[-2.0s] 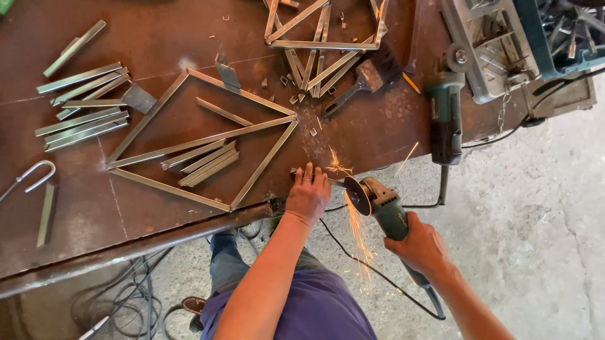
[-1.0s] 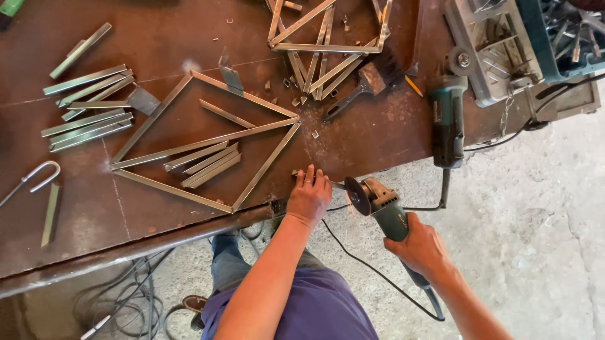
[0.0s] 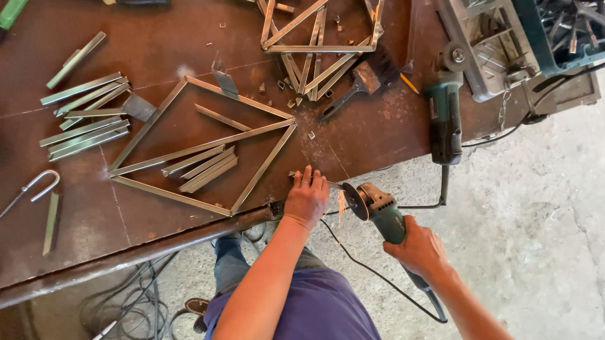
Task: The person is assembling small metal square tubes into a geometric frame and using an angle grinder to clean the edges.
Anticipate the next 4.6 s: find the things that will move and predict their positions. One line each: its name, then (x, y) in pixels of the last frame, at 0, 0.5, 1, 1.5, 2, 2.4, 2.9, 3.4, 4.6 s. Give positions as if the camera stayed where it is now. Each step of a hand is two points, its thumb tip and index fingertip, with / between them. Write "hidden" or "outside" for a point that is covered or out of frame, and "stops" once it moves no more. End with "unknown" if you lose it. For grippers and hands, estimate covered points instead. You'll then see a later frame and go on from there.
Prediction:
green angle grinder with dark cutting disc: (389, 222) (388, 218) (385, 223) (392, 223) (397, 229) (391, 225) (389, 220) (402, 222) (402, 195)
short square metal tube: (327, 182) (328, 181) (325, 183) (327, 183) (325, 184) (321, 187) (319, 186) (320, 180) (335, 166)
left hand: (322, 178)/(323, 176) (322, 179)/(323, 175) (322, 183)/(322, 176) (321, 184)/(320, 177) (321, 185)/(324, 181) (316, 185)/(319, 188) (314, 185)/(317, 188) (325, 179)/(314, 180) (335, 181)/(327, 180)
right hand: (382, 241)/(401, 229) (383, 242)/(401, 227) (383, 244)/(399, 229) (390, 249)/(404, 232) (388, 251)/(402, 239) (385, 248)/(397, 228) (390, 245)/(400, 218) (395, 245)/(407, 229) (391, 216)/(407, 203)

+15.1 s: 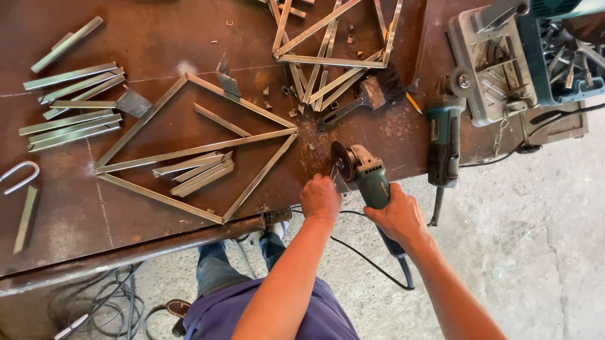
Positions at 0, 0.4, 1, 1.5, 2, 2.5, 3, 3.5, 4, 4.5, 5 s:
green angle grinder with dark cutting disc: (373, 187) (375, 194) (376, 196) (378, 198) (384, 197) (381, 194) (375, 188) (374, 186) (376, 192) (376, 194) (373, 187)
right hand: (364, 208)/(385, 200) (367, 215)/(387, 204) (367, 217)/(387, 208) (369, 219)/(388, 208) (375, 219)/(393, 206) (371, 216)/(389, 204) (366, 209)/(386, 199) (366, 205)/(386, 196) (367, 213)/(387, 203) (369, 215)/(388, 204) (365, 208)/(385, 199)

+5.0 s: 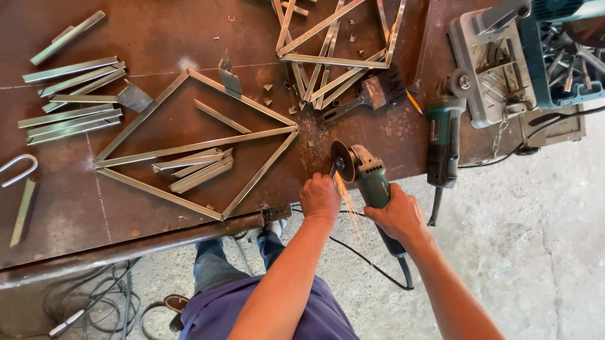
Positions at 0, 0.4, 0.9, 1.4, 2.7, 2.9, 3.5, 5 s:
green angle grinder with dark cutting disc: (373, 187) (395, 179) (358, 153) (384, 153) (344, 140) (344, 140) (376, 152) (394, 200)
short square metal tube: (333, 172) (309, 155) (294, 129) (316, 138) (296, 130) (297, 129) (305, 157) (323, 171)
left hand: (332, 185)/(328, 186) (310, 166)/(303, 171) (297, 142)/(290, 146) (309, 157)/(307, 160) (293, 144)/(293, 146) (293, 144)/(293, 146) (301, 151)/(300, 152) (324, 173)/(321, 178)
right hand: (365, 208)/(385, 199) (375, 199)/(398, 192) (347, 177)/(367, 167) (365, 175)/(388, 173) (336, 165)/(357, 150) (335, 165)/(356, 151) (355, 173)/(378, 163) (389, 222)/(399, 199)

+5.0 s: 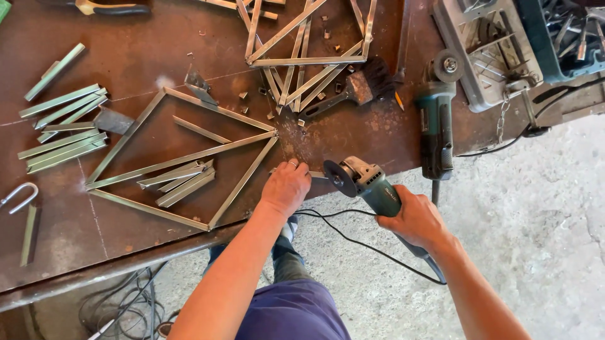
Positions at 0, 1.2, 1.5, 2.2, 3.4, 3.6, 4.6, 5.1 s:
green angle grinder with dark cutting disc: (381, 196) (376, 188) (377, 188) (391, 188) (374, 201) (394, 190) (377, 157) (370, 163)
short square metal tube: (304, 173) (302, 172) (302, 172) (308, 166) (308, 167) (312, 186) (353, 214) (300, 197)
left hand: (305, 175)/(303, 179) (306, 175)/(303, 179) (307, 176)/(304, 179) (301, 172)/(300, 173) (305, 182)/(302, 174) (305, 198)/(303, 193) (344, 229)/(344, 217) (299, 205)/(298, 197)
right hand: (375, 221)/(387, 195) (370, 212)/(384, 188) (372, 212)/(385, 187) (375, 211)/(392, 194) (360, 224)/(375, 205) (371, 210)/(389, 206) (386, 149)/(362, 155) (373, 158)/(355, 159)

